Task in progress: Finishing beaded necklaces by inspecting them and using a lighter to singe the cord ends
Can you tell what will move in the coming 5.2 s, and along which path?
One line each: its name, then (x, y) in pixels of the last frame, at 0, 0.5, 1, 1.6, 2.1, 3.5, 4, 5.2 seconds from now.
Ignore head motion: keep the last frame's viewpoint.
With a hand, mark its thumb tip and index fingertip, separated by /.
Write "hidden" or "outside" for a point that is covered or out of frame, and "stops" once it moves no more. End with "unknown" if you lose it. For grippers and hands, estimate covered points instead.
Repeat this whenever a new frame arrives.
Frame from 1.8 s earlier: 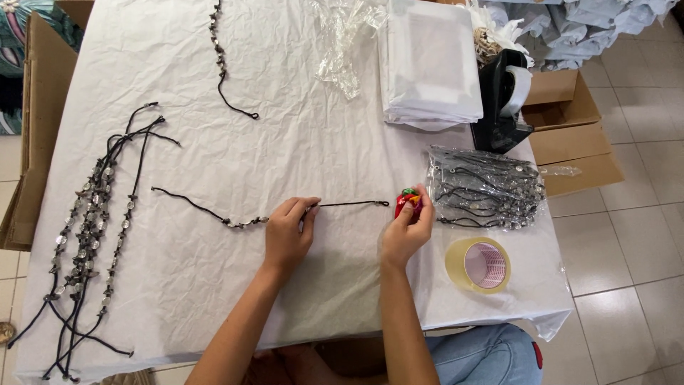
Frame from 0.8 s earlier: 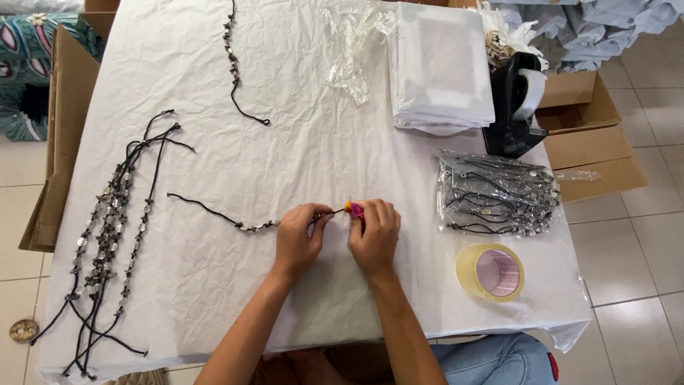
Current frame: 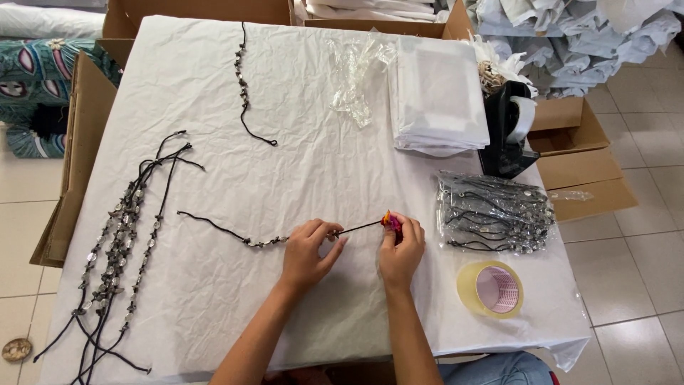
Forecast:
small red multicolored cloth: (392, 224) (391, 226) (390, 222) (391, 226) (396, 225) (371, 224) (376, 227) (365, 229)
left hand: (341, 238)/(341, 232) (340, 237)/(341, 234) (338, 235)/(338, 228) (339, 236)/(342, 229) (339, 237)/(339, 234) (331, 230)/(332, 222) (331, 231)/(332, 226) (337, 232)/(337, 226)
right hand: (388, 225)/(388, 216) (386, 228)/(386, 217) (388, 231)/(388, 215) (389, 229)/(389, 216) (395, 228)/(392, 216) (376, 231)/(370, 215) (378, 231)/(375, 221) (371, 233)/(370, 212)

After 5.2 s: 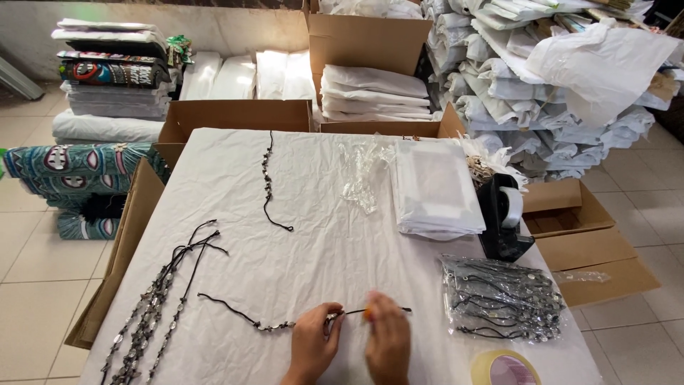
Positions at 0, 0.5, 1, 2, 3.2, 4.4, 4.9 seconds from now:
small red multicolored cloth: (370, 313) (399, 312) (426, 315) (408, 318) (377, 310) (408, 312) (372, 311)
right hand: (376, 318)/(374, 296) (399, 320)/(396, 304) (429, 316)/(428, 299) (409, 319)/(405, 306) (371, 320)/(371, 312) (409, 316)/(407, 299) (371, 318)/(365, 306)

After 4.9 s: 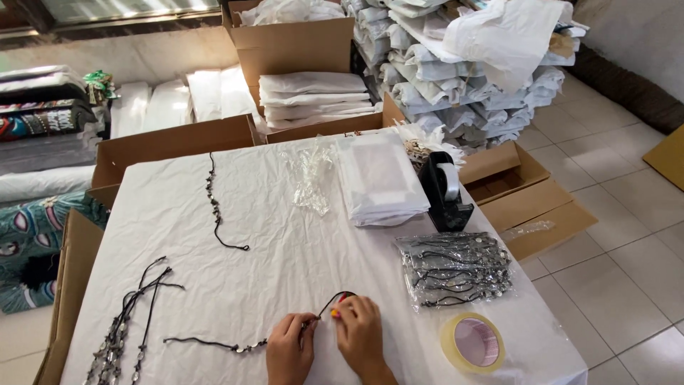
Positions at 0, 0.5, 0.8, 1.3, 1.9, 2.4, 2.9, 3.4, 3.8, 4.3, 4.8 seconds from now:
black cord necklace with silver beads: (274, 339) (277, 339) (275, 335) (275, 331) (292, 331) (304, 323) (299, 323) (302, 328) (300, 329) stops
small red multicolored cloth: (339, 309) (328, 316) (345, 304) (388, 267) (323, 304) (338, 287) (312, 322) (313, 322) (311, 316) (313, 307) (317, 309)
left hand: (312, 321)/(314, 319) (313, 327)/(319, 323) (314, 323)/(317, 321) (310, 317)/(312, 319) (309, 319)/(313, 311) (310, 325)/(311, 321) (305, 325)/(306, 319) (306, 328)/(308, 323) (306, 328)/(309, 323) (297, 329)/(297, 324) (301, 328)/(301, 326)
right hand: (339, 316)/(332, 305) (327, 322)/(319, 315) (344, 306)/(342, 303) (383, 273)/(376, 267) (325, 310)/(322, 309) (333, 287)/(333, 284) (313, 322)/(305, 313) (323, 324)/(320, 324) (319, 318)/(316, 316) (308, 324)/(296, 309) (327, 318)/(305, 311)

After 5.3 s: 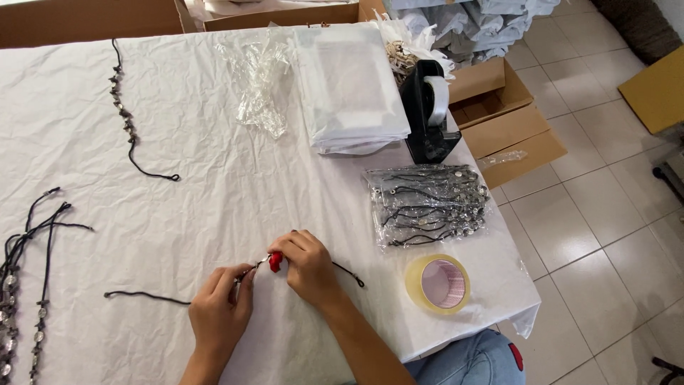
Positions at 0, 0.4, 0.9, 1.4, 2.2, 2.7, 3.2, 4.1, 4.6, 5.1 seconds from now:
small red multicolored cloth: (276, 260) (290, 253) (293, 244) (260, 263) (273, 247) (259, 255) (246, 271) (232, 283) (247, 264) (223, 280)
left hand: (248, 272)/(250, 269) (245, 273)/(244, 269) (242, 275)/(247, 268) (242, 279)/(238, 277) (215, 293)/(216, 293) (213, 292)/(217, 283) (212, 292)/(215, 287) (214, 292)/(219, 285) (212, 291)/(212, 287) (212, 292)/(213, 287)
right hand: (295, 255)/(272, 254) (301, 250)/(285, 249) (312, 249)/(293, 235) (272, 266)/(260, 265) (267, 250)/(274, 253) (253, 272)/(247, 247) (251, 280)/(245, 275) (235, 289)/(231, 284) (249, 263)/(247, 255) (224, 290)/(218, 281)

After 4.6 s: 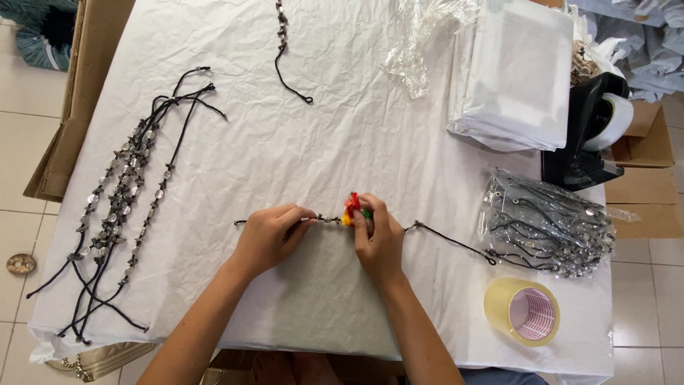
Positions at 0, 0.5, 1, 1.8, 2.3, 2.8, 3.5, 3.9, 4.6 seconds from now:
black cord necklace with silver beads: (355, 222) (357, 226) (356, 228) (363, 228) (363, 241) (360, 230) (360, 223) (368, 221) (387, 210)
small red multicolored cloth: (355, 211) (325, 216) (356, 211) (339, 219) (312, 217) (314, 202) (321, 217) (321, 216) (273, 194)
left hand: (309, 221)/(311, 218) (310, 222)/(313, 218) (308, 220)/(310, 216) (310, 226)/(310, 223) (304, 232)/(300, 220) (325, 235)/(320, 190) (306, 219)/(314, 214) (304, 218)/(306, 219) (274, 197)/(275, 203)
right hand: (357, 211)/(357, 203) (323, 226)/(320, 214) (349, 211)/(348, 208) (338, 218)/(336, 217) (333, 218)/(320, 194) (334, 229)/(334, 220) (335, 215)/(342, 218) (350, 209)/(354, 213) (380, 199)/(380, 204)

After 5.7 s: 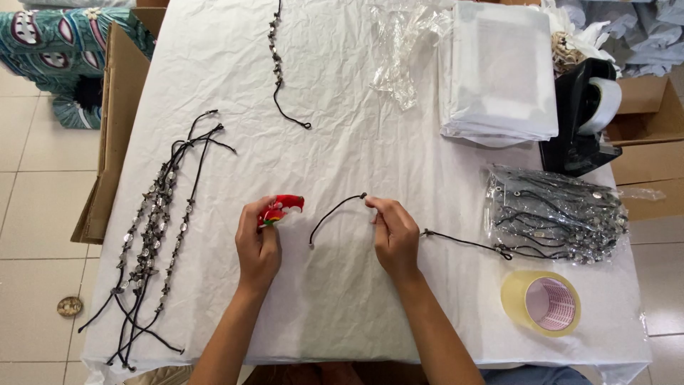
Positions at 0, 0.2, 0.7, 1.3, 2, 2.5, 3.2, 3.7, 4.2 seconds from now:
black cord necklace with silver beads: (391, 220) (386, 219) (364, 230) (387, 220) (387, 222) (365, 233) (367, 227) (374, 224) (374, 224)
small red multicolored cloth: (278, 210) (284, 210) (321, 236) (288, 211) (270, 201) (322, 239) (312, 237) (297, 228) (256, 223)
left hand: (266, 221)/(275, 200) (275, 222)/(283, 200) (314, 237)/(318, 226) (286, 217)/(287, 209) (268, 215)/(269, 195) (315, 241)/(318, 237) (303, 237)/(309, 236) (283, 231)/(297, 224) (246, 221)/(257, 233)
right hand: (380, 207)/(367, 201) (372, 214)/(353, 207) (339, 229)/(332, 224) (369, 208)/(362, 203) (360, 212)/(361, 206) (338, 233)/(335, 228) (351, 222)/(347, 222) (357, 219)/(352, 218) (358, 218)/(353, 219)

